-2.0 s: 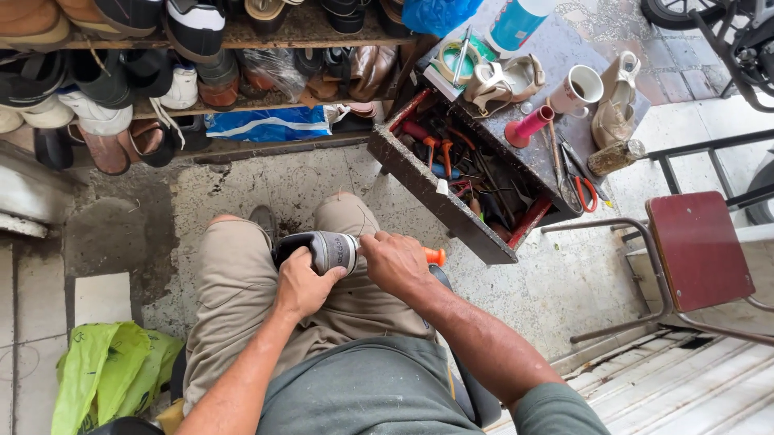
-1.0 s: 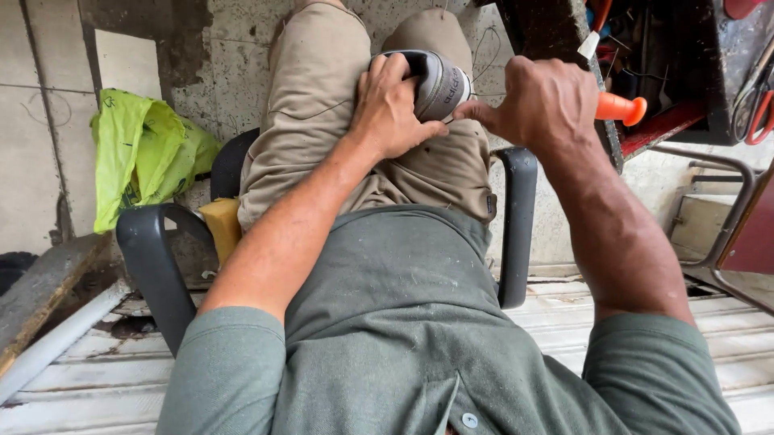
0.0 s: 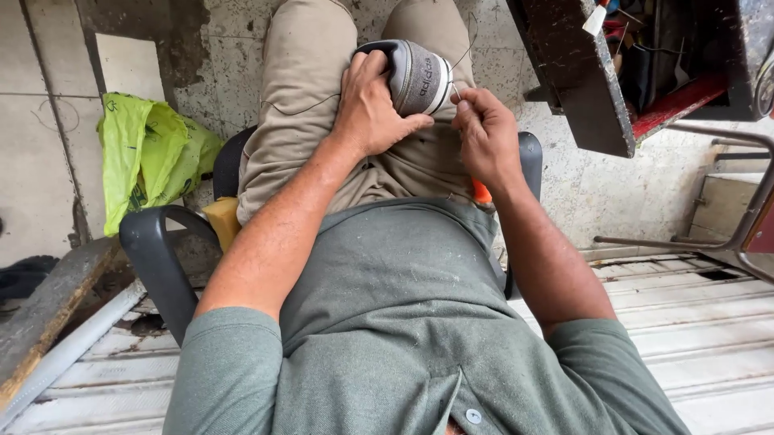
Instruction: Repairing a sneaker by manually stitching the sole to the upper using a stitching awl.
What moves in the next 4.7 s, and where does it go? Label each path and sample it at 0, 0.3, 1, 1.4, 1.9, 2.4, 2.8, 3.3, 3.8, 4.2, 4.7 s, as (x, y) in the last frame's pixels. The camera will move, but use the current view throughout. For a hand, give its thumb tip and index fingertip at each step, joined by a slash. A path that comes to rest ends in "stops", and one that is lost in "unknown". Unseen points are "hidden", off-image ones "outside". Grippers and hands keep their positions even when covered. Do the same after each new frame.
gray Adidas sneaker: (414, 77) (412, 76) (413, 79) (412, 76) (398, 79) (398, 85) (400, 85) (409, 89) (425, 89) (420, 90) (418, 95)
dark stitching thread: (457, 87) (455, 85) (453, 77) (460, 66) (453, 59) (450, 106) (450, 100) (452, 92) (464, 122) (473, 162) (474, 170)
left hand: (432, 124)/(395, 76) (431, 125)/(396, 77) (427, 128)/(395, 69) (429, 122)/(391, 68) (384, 125)/(361, 72) (360, 86)/(360, 77) (369, 76)/(359, 68) (435, 130)/(397, 56) (447, 125)/(416, 57) (441, 127)/(407, 63) (439, 133)/(409, 71)
right hand: (460, 102)/(450, 103) (459, 99)/(447, 97) (457, 90)/(453, 89) (453, 141)/(472, 106) (481, 179)/(476, 158) (440, 173)/(476, 169) (466, 113)/(494, 109) (465, 128)/(501, 50) (474, 146)/(492, 135) (516, 240)/(536, 225) (524, 222)/(546, 229)

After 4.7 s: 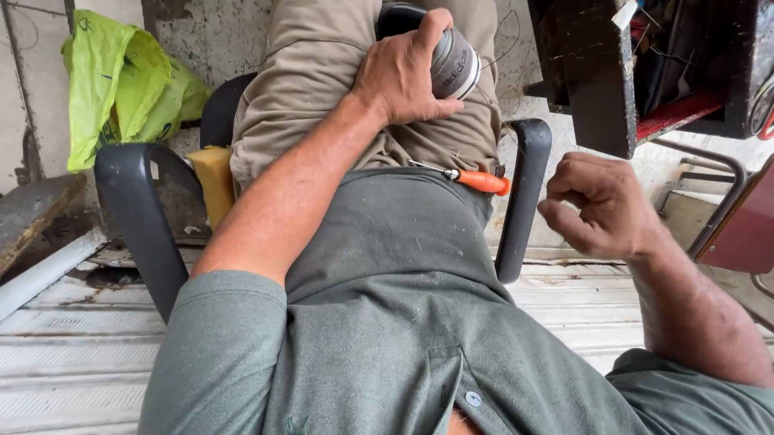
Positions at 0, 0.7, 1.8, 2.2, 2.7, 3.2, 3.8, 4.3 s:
gray Adidas sneaker: (446, 60) (407, 55) (425, 47) (422, 50) (424, 52) (441, 43) (428, 50) (426, 49)
orange-handled stitching awl: (472, 179) (472, 179) (472, 179) (472, 179) (472, 179) (470, 175) (513, 143) (492, 148)
dark stitching thread: (505, 143) (506, 73) (467, 76) (373, 80) (392, 75) (490, 27) stops
left hand: (461, 105)/(443, 32) (400, 94)/(354, 46) (363, 40)/(368, 82) (350, 72)/(311, 124) (299, 79)/(298, 84) (440, 82)/(450, 16) (426, 73)/(435, 2) (426, 74)/outside
right hand: (545, 203)/(566, 212) (570, 67)/(579, 53) (422, 77)/(482, 94) (429, 84)/(481, 105) (429, 91)/(469, 84) (465, 188)/(470, 171) (506, 165)/(514, 129) (485, 166)/(492, 136)

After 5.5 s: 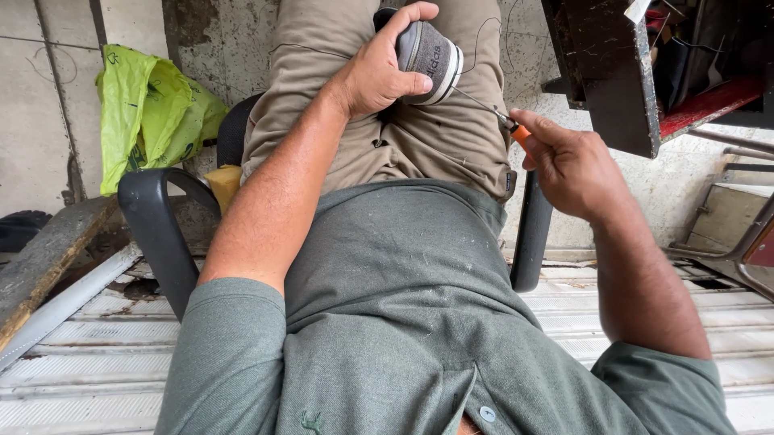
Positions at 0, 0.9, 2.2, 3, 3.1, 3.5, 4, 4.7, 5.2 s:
orange-handled stitching awl: (515, 128) (492, 112) (483, 113) (482, 107) (479, 108) stops
right hand: (522, 137)/(512, 112) (514, 118)/(489, 102) (498, 114)/(481, 105) (491, 118)/(479, 106) (500, 136)/(473, 103) (506, 129)/(478, 100) (498, 134)/(471, 104) (490, 117)/(473, 108) (486, 117)/(471, 104)

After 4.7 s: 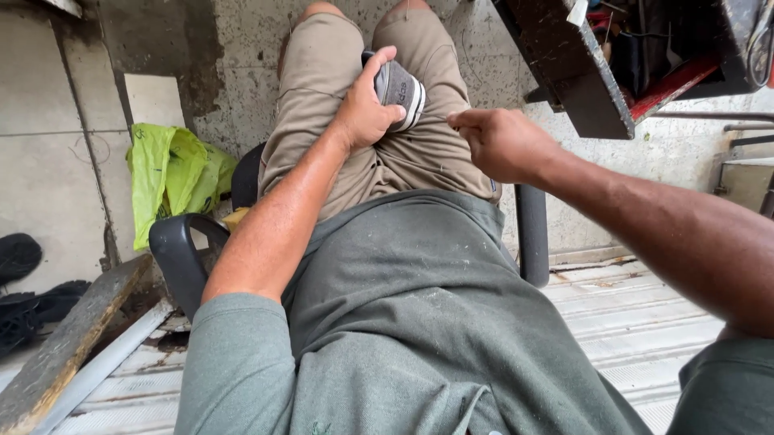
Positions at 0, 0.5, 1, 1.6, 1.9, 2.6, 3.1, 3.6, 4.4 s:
gray Adidas sneaker: (397, 93) (396, 91) (396, 86) (419, 68) (425, 76) (409, 82) (409, 82) (411, 77) (407, 76)
orange-handled stitching awl: (447, 120) (445, 118) (440, 109) (550, 79) (557, 110) (558, 100) (556, 96) (553, 105) (543, 113)
dark stitching thread: (452, 57) (452, 57) (452, 57) (452, 57) (452, 57) (377, 86) (384, 87) (457, 47) (454, 43)
left hand: (397, 112)/(394, 50) (396, 111)/(392, 50) (399, 107)/(387, 43) (432, 90)/(409, 10) (433, 103)/(418, 18) (365, 82)/(369, 86) (327, 56)/(337, 66) (437, 106)/(416, 81) (429, 108)/(401, 88)
right hand: (460, 127)/(446, 124) (456, 128)/(444, 120) (458, 122)/(451, 123) (478, 79)/(473, 87) (471, 91)/(479, 101) (473, 90)/(469, 97) (463, 87)/(466, 87) (455, 92)/(462, 93) (458, 89)/(459, 91)

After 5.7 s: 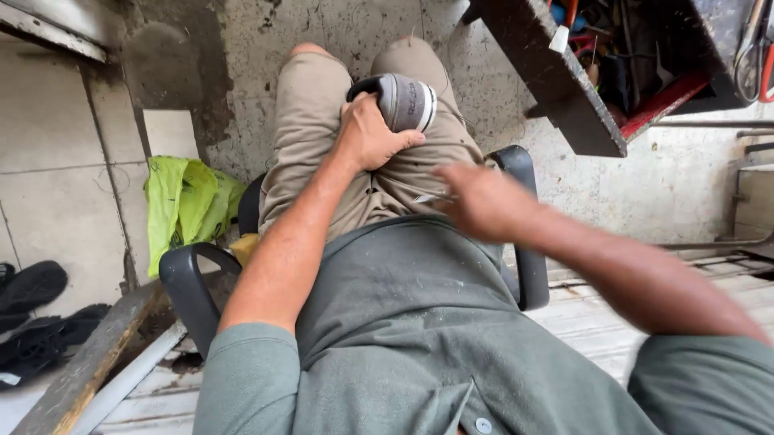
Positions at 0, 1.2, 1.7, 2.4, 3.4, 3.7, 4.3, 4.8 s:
gray Adidas sneaker: (402, 103) (395, 114) (403, 111) (399, 108) (380, 123) (380, 123) (387, 119) (388, 116)
orange-handled stitching awl: (440, 196) (438, 220) stops
dark stitching thread: (445, 116) (447, 123) (450, 127) (448, 121) (455, 116) (467, 119) (435, 115) (358, 152)
left hand: (419, 141)/(380, 99) (423, 144)/(385, 98) (431, 144)/(390, 96) (424, 136)/(385, 89) (332, 123)/(306, 76) (149, 167)/(132, 140) (368, 151)/(354, 161) (308, 192)/(289, 227)
right hand: (440, 211)/(432, 178) (465, 146)/(486, 94) (454, 134)/(464, 125) (513, 129)/(540, 148) (480, 111)/(487, 122) (543, 113)/(542, 133) (383, 144)/(428, 108) (396, 130)/(453, 101)

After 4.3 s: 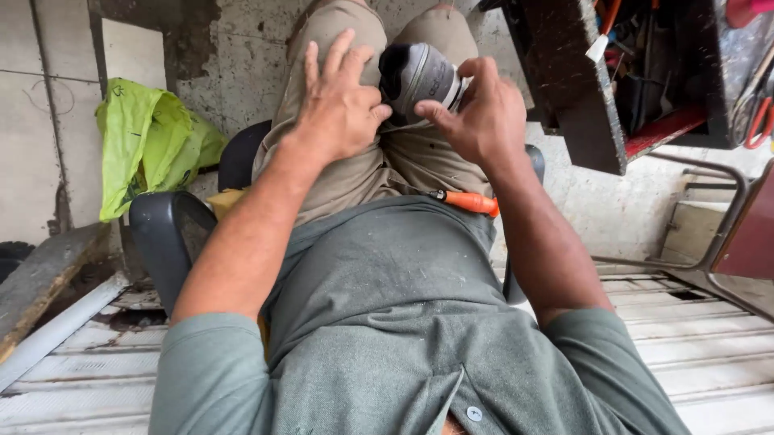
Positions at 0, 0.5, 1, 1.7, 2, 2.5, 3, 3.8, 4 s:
gray Adidas sneaker: (421, 80) (423, 77) (420, 80) (436, 73) stops
orange-handled stitching awl: (461, 199) (461, 199) (461, 199) (467, 201) (521, 171) (516, 150) (516, 150) (522, 141) (524, 138)
dark stitching thread: (467, 87) (389, 109) (387, 128) (363, 104) (354, 95) (338, 79) stops
left hand: (390, 111)/(370, 120) (341, 141)/(311, 178) (322, 230)/(282, 262) (462, 121)/(447, 39) (450, 94)/(450, 36) (449, 94)/(449, 40) stops
right hand: (414, 106)/(465, 77) (431, 93)/(495, 74) (421, 96)/(477, 74) (461, 208)/(464, 211) (518, 190)/(520, 164) (510, 164)/(513, 147) (509, 163)/(512, 147) (517, 153)/(514, 137) (523, 150)/(515, 136)

